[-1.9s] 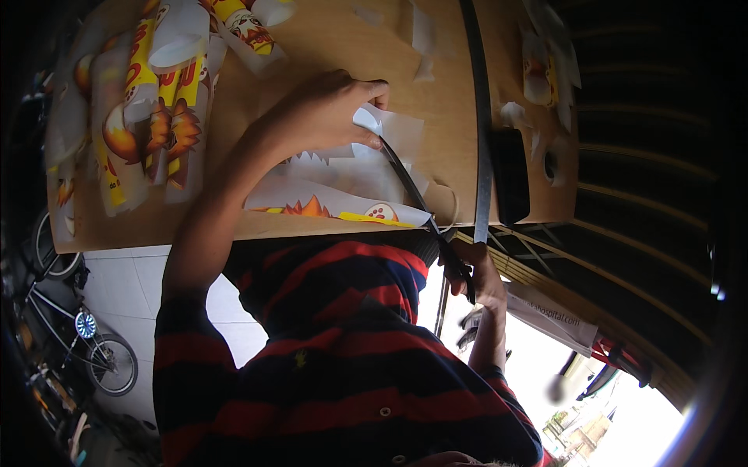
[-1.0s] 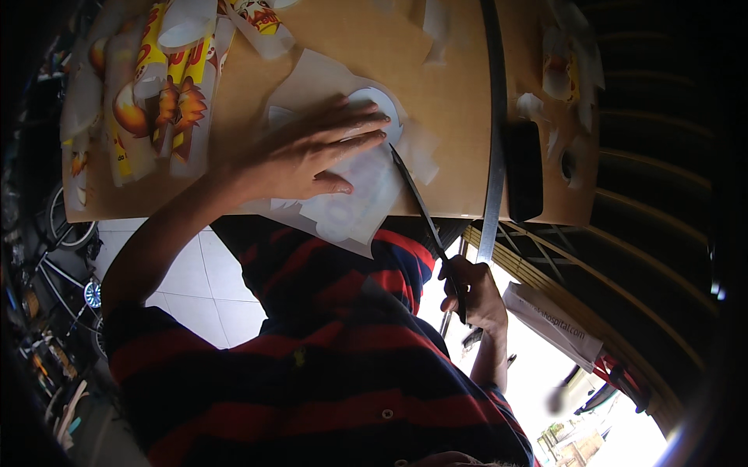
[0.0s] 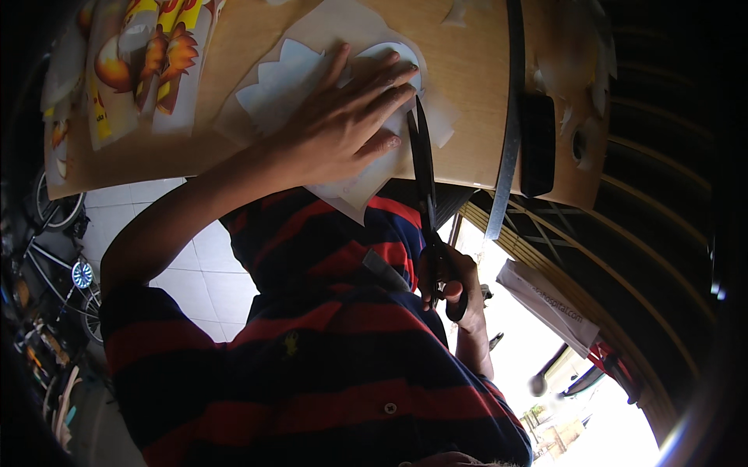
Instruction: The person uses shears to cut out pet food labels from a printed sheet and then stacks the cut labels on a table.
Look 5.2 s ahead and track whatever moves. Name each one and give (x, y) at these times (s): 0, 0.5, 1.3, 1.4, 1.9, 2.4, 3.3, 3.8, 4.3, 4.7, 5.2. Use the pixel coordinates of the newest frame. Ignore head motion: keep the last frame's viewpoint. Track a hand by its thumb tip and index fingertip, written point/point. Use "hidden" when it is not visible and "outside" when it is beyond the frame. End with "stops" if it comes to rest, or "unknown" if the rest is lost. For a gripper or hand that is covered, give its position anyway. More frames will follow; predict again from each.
large black shears: (428, 222) (427, 241) (445, 227) (445, 232) (433, 238) (419, 213) (419, 217) (432, 222) (423, 210) (416, 206) (415, 201)
Me-O cat label sheet: (330, 111) (330, 112) (329, 110) (332, 111) (337, 110) (339, 105) (332, 119) (335, 117) (352, 130) (350, 127) (335, 122)
left hand: (385, 145)/(409, 92) (395, 147)/(412, 90) (402, 140)/(413, 91) (405, 134)/(414, 92) (406, 112)/(413, 90) (392, 110)/(411, 90) (387, 124)/(413, 83) (407, 114)/(439, 92) (429, 97)/(420, 86) (432, 88)/(431, 77) (385, 131)/(395, 121)
right hand: (450, 296)/(423, 269) (425, 323)/(427, 288) (457, 311)/(442, 283) (460, 318)/(443, 286) (438, 321)/(431, 290) (381, 272)/(415, 269) (373, 277)/(415, 262) (397, 275)/(434, 267) (388, 270)/(425, 260) (399, 277)/(408, 258) (430, 272)/(406, 253)

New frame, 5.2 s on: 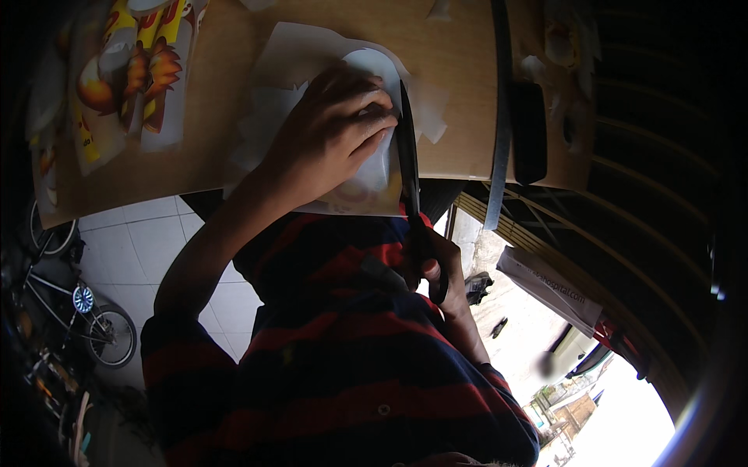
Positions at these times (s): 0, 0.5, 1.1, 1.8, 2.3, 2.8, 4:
large black shears: (413, 198) (416, 197) (431, 214) (437, 213) (433, 213) (436, 215) (445, 200)
Me-O cat label sheet: (327, 126) (323, 127) (307, 118) (325, 92) (369, 70) (395, 88) (403, 76)
left hand: (378, 132)/(388, 121) (376, 148)/(386, 128) (335, 140)/(366, 127) (363, 169)/(367, 158) (363, 125)/(396, 106) (371, 138)/(405, 139) (354, 152)/(405, 125)
right hand: (434, 269)/(407, 251) (407, 274)/(418, 253) (459, 289)/(447, 271) (466, 278)/(452, 264) (471, 287)/(456, 263) (468, 282)/(460, 261) (487, 262)/(476, 253)

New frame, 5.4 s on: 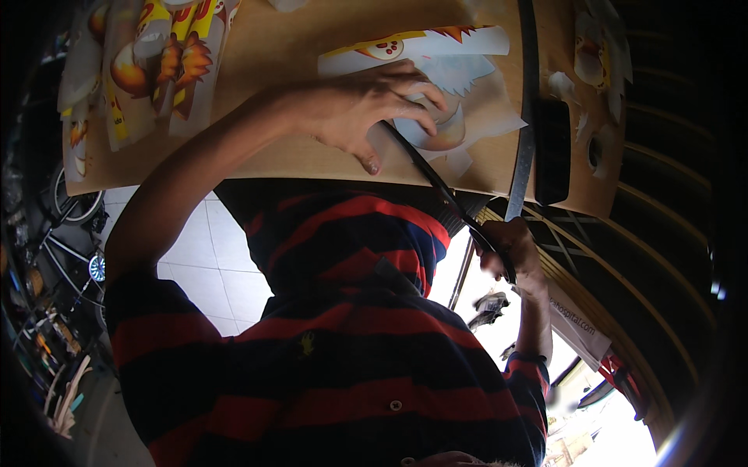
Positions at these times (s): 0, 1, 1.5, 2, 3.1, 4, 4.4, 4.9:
large black shears: (453, 204) (412, 232) (469, 204) (513, 179) (483, 65) (477, 35) (435, 30) (469, 201)
Me-O cat label sheet: (427, 82) (420, 10) outside (428, 2) (381, 18) (374, 57) (348, 78) (378, 60)
left hand: (368, 162)/(427, 134) (428, 85)/(438, 53) outside outside (288, 29)/outside (292, 55)/(294, 34) (382, 128)/(404, 85) (418, 80)/(446, 42)
right hand: (474, 268)/(483, 258) (439, 303)/(437, 288) (463, 270)/(456, 258) (517, 251)/(474, 225) (447, 111)/(422, 100) (415, 112)/(449, 99) (420, 112)/(441, 93) (463, 308)/(450, 255)

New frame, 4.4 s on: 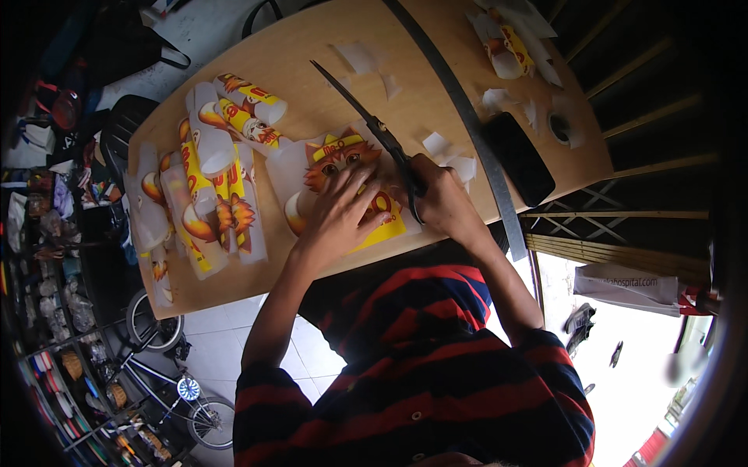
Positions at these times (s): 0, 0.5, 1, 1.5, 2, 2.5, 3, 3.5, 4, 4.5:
large black shears: (380, 131) (466, 239) (465, 270) (458, 258) (459, 247) (461, 243) (463, 239) (468, 237) stops
Me-O cat label sheet: (345, 193) (359, 170) (358, 161) (358, 167) (358, 171) (359, 169) (361, 176) stops
left hand: (384, 217)/(382, 180) (393, 170)/(395, 132) (397, 175)/(409, 146) (408, 202)/(413, 149) (407, 197)/(411, 145) (404, 203)/(409, 167) (397, 210)/(404, 191) (398, 209)/(407, 189) (396, 206)/(406, 187) (396, 208)/(417, 183)
right hand: (400, 194)/(409, 172) (484, 319)/(477, 288) (476, 334)/(479, 323) (468, 320)/(468, 306) (475, 297)/(474, 298) (486, 282)/(484, 295) (493, 274)/(492, 291) (498, 274)/(499, 289) stops

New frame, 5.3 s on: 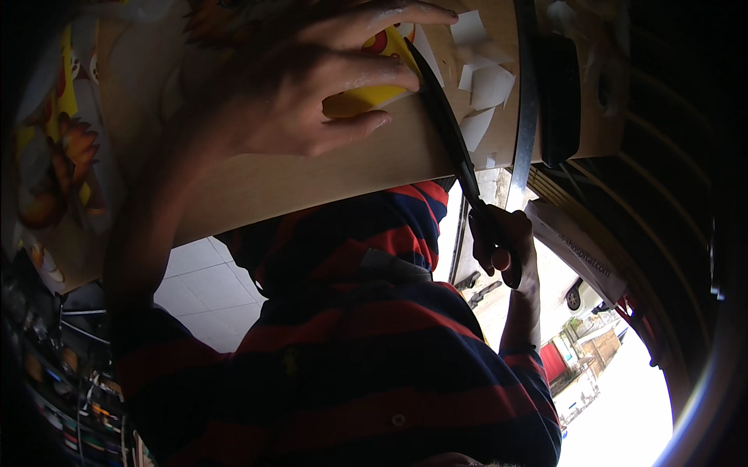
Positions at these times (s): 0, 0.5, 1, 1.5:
left hand: (370, 108)/(403, 87) (377, 103)/(392, 73) (393, 93)/(390, 82) (401, 100)/(413, 82)
right hand: (496, 266)/(482, 247) (495, 262)/(474, 244) (498, 266)/(467, 238) (473, 256)/(473, 243)

